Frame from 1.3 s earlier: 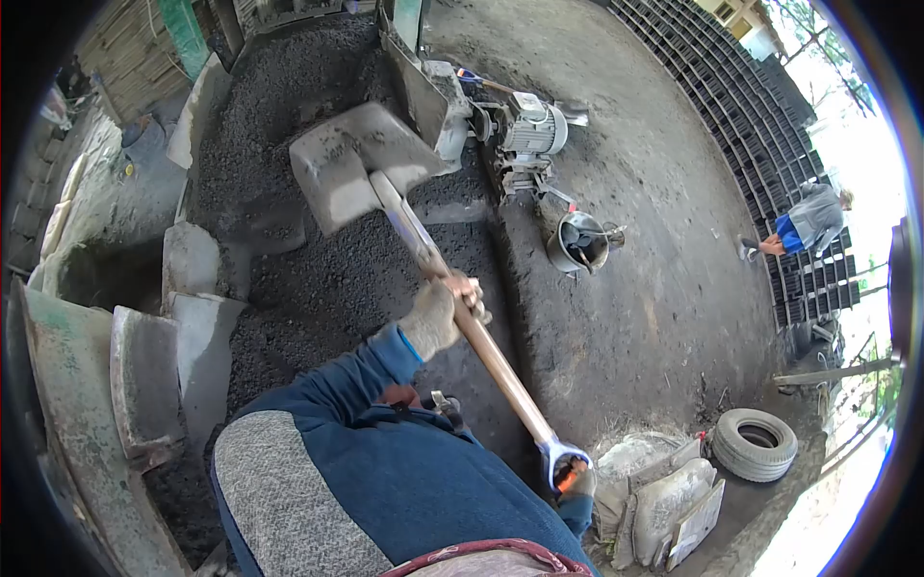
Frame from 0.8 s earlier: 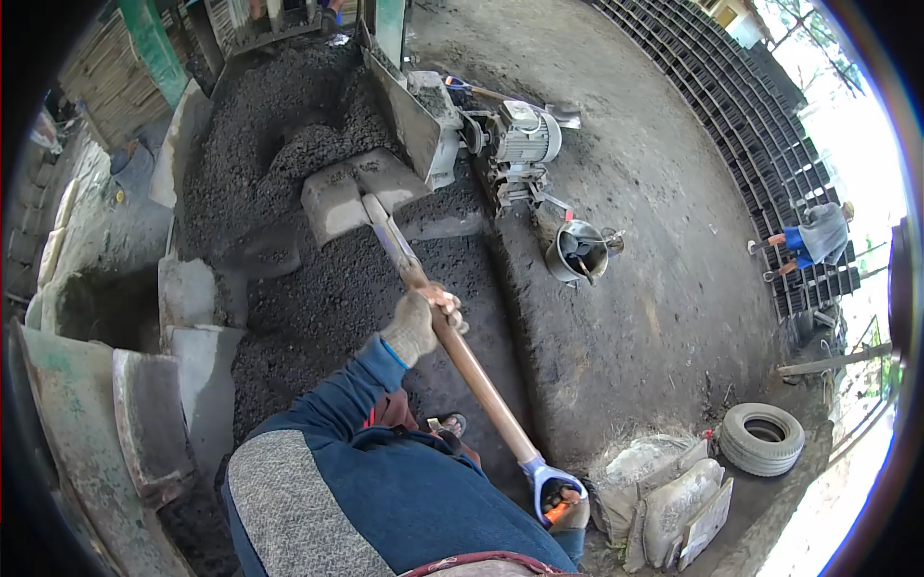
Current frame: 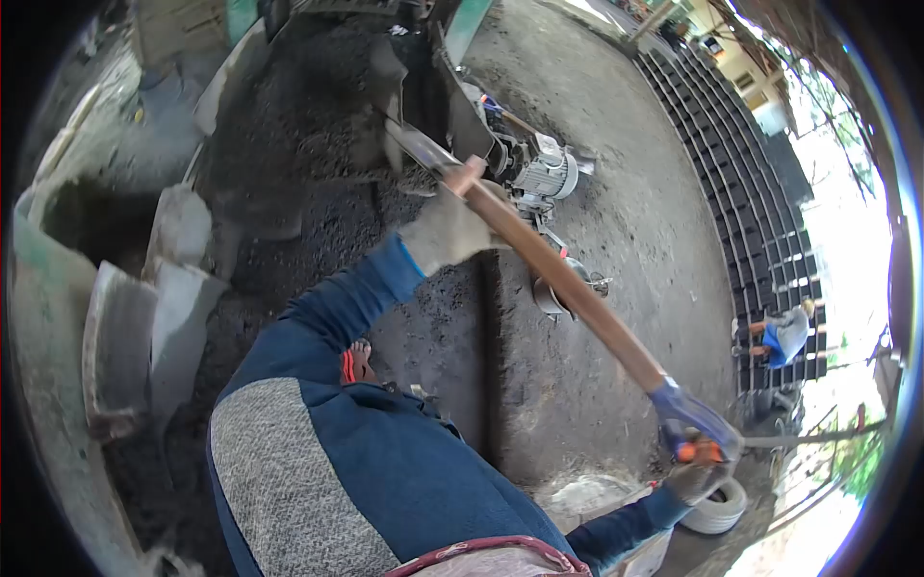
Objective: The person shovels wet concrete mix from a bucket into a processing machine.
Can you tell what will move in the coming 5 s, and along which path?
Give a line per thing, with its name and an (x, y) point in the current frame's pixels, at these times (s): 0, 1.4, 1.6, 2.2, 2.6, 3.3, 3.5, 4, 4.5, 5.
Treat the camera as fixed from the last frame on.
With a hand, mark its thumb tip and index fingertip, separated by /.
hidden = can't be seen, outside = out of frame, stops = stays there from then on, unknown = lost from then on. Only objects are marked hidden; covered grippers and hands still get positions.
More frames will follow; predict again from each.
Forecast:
shovel with wooden shaft and blue D-handle: (505, 224) (412, 307) (372, 328) (403, 264) (418, 233) (295, 246) (324, 246) (384, 314) (446, 419) (365, 336)
left hand: (468, 160)/(498, 189) (445, 324)/(446, 327) (394, 319)/(394, 323) (316, 177)/(317, 181) (406, 216)/(406, 219) (312, 240)/(315, 244) (356, 248)/(359, 252) (369, 292)/(373, 297) (468, 428)/(468, 435) (364, 328)/(361, 332)
right hand: (714, 447)/(722, 431) (569, 374)/(564, 373) (549, 390)/(547, 389) (376, 193)/(374, 195) (463, 250)/(461, 251) (375, 261)/(378, 252) (403, 246)/(410, 242) (473, 349)/(472, 337) (534, 504)/(539, 503) (415, 380)/(418, 380)

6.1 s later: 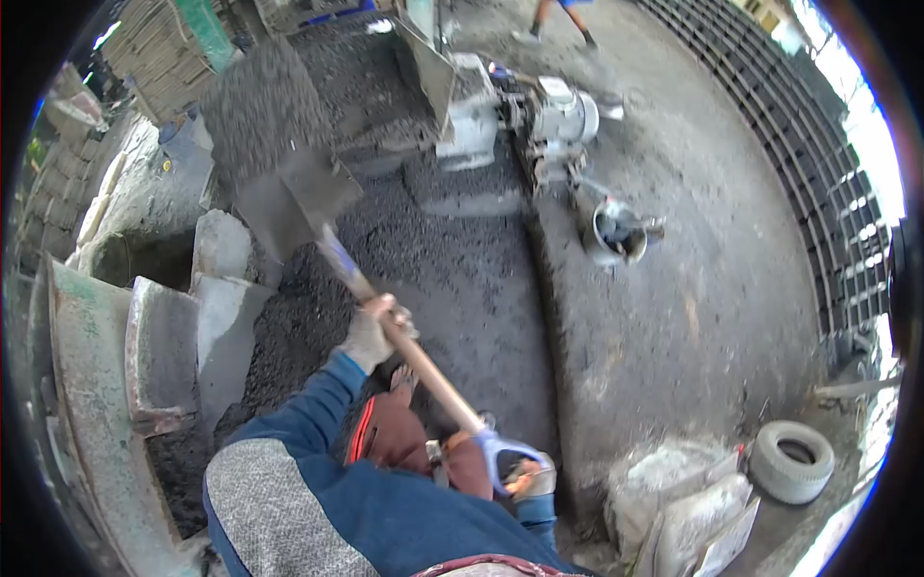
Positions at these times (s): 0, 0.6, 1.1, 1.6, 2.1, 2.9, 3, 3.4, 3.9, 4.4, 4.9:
shovel with wooden shaft and blue D-handle: (378, 310) (454, 353) (411, 270) (430, 326) (451, 415) (444, 410) (425, 393) (363, 317) (384, 278) (411, 367) (410, 405)
left hand: (390, 297)/(391, 310) (466, 379)/(467, 388) (420, 299)/(413, 307) (434, 321)/(434, 332) (471, 429)/(469, 434) (463, 418)/(461, 420) (441, 406)/(439, 409) (363, 348)/(361, 364) (380, 322)/(380, 339) (424, 371)/(420, 376) (429, 409)/(428, 414)
right hand: (526, 461)/(525, 463) (485, 426)/(487, 427) (422, 320)/(425, 318) (454, 405)/(458, 402) (507, 534)/(504, 533) (502, 514)/(507, 513) (463, 486)/(471, 483) (358, 381)/(361, 384) (400, 342)/(404, 342) (440, 461)/(445, 461) (488, 517)/(491, 513)

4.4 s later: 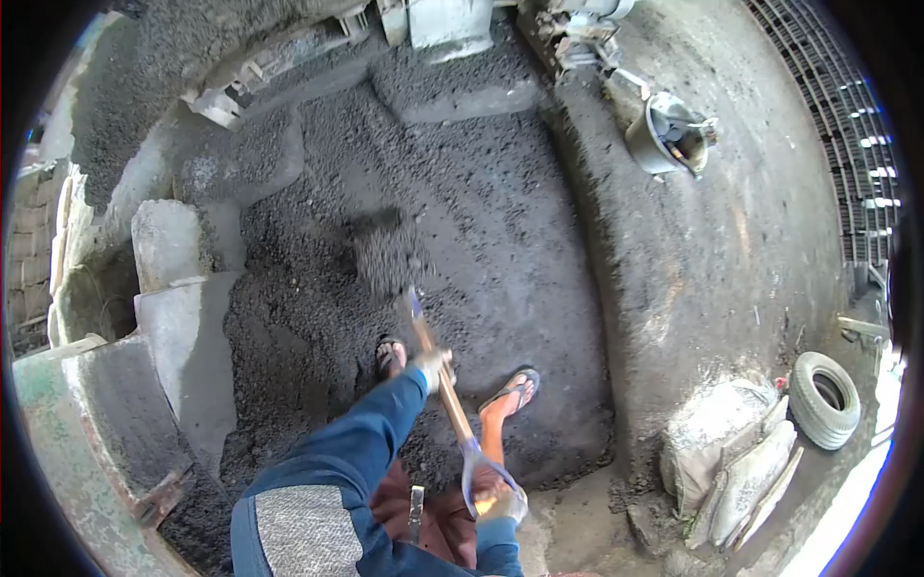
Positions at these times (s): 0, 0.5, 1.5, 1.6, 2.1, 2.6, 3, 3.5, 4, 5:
shovel with wooden shaft and blue D-handle: (432, 353) (445, 426) (437, 241) (405, 202) (405, 237) (493, 417) (408, 367) (397, 358) (310, 242) (460, 405)
left hand: (449, 348)/(445, 356) (478, 442)/(477, 449) (446, 271)/(454, 285) (388, 274)/(396, 286) (370, 346)/(371, 356) (508, 413)/(507, 419) (482, 444)/(472, 454) (422, 364)/(418, 369) (316, 249)/(316, 260) (473, 395)/(473, 401)
right hand: (497, 483)/(502, 479) (560, 528)/(562, 522) (519, 326)/(532, 316) (463, 261)/(483, 256) (454, 342)/(458, 338) (582, 535)/(582, 534) (573, 493)/(572, 488) (462, 503)/(469, 500) (281, 345)/(291, 349) (533, 524)/(535, 524)

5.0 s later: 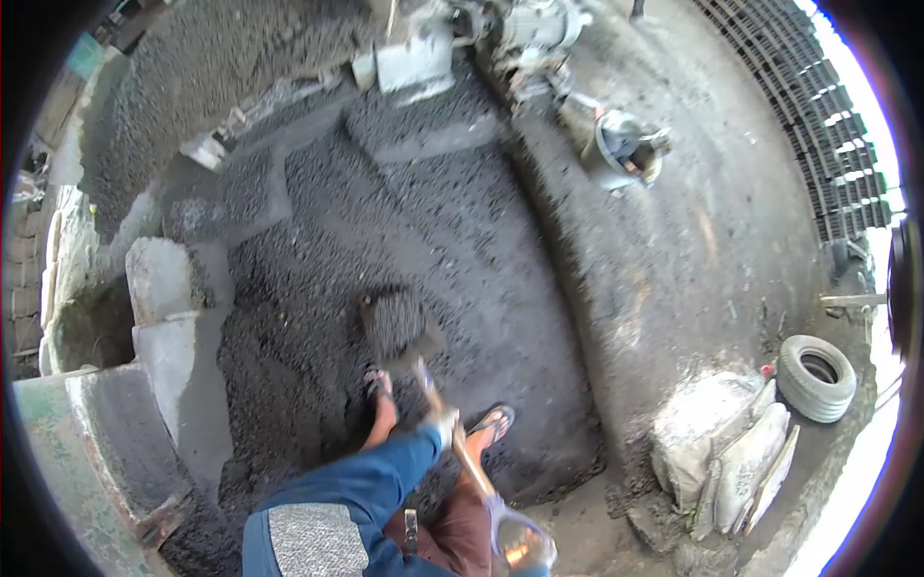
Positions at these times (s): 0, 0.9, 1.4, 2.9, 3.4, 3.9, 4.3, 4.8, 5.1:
shovel with wooden shaft and blue D-handle: (443, 418) (447, 351) (246, 87) (262, 43) hidden hidden hidden (374, 241) (393, 279)
left hand: (456, 409)/(456, 415) (519, 414)/(498, 424) (249, 35)/(243, 43) outside/(275, 5) unknown
right hand: (526, 527)/(528, 526) (645, 499)/(644, 491) (647, 449)/(645, 467) (559, 367)/(549, 365) unknown

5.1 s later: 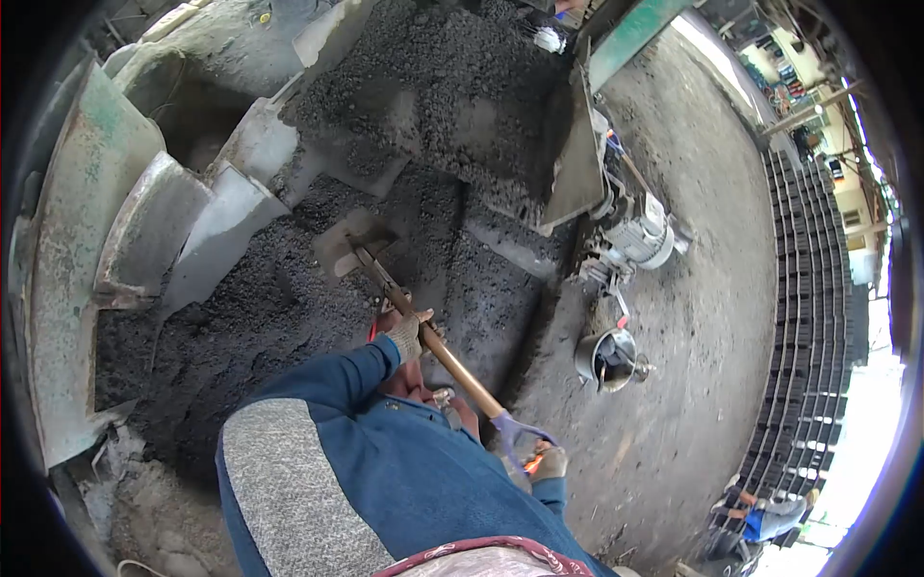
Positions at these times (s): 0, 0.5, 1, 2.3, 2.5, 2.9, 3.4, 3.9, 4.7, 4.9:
shovel with wooden shaft and blue D-handle: (426, 332) (396, 192) (434, 250) (334, 525) (307, 527) (333, 552) (298, 443) (277, 370) (252, 471) (331, 544)
left hand: (431, 310)/(429, 315) (394, 165)/(394, 169) (463, 271)/(465, 275) outside outside outside (322, 538)/(334, 534) (277, 511)/(293, 504) (307, 567)/(313, 560) outside
right hand: (540, 442)/(540, 444) (425, 230)/(433, 204) (518, 321)/(517, 326) (329, 421)/(325, 424) (282, 478)/(285, 479) (339, 565)/(341, 565) (290, 419)/(291, 421) (264, 361)/(264, 358) (230, 440)/(233, 444) (329, 547)/(330, 550)

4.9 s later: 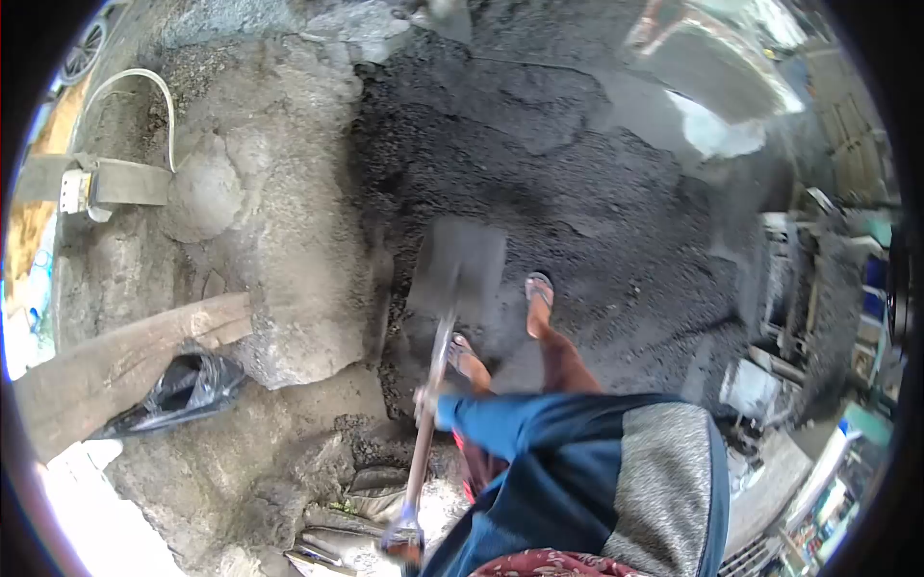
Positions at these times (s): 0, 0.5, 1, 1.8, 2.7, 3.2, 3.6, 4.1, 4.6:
shovel with wooden shaft and blue D-handle: (430, 397) (454, 286) (589, 304) (821, 342) (787, 258) (621, 202) (721, 227) (523, 235) (403, 282)
left hand: (377, 495)/(392, 493) (368, 369)/(384, 380) (422, 386)/(444, 396) (718, 349)/(735, 334) unknown
right hand: (418, 393)/(417, 397) (454, 265)/(455, 268) (592, 279)/(586, 281) (835, 327)/(830, 331) (638, 81)/(640, 88) (573, 169)/(575, 173) (576, 137)/(582, 140) (475, 196)/(486, 194) (373, 224)/(383, 227)

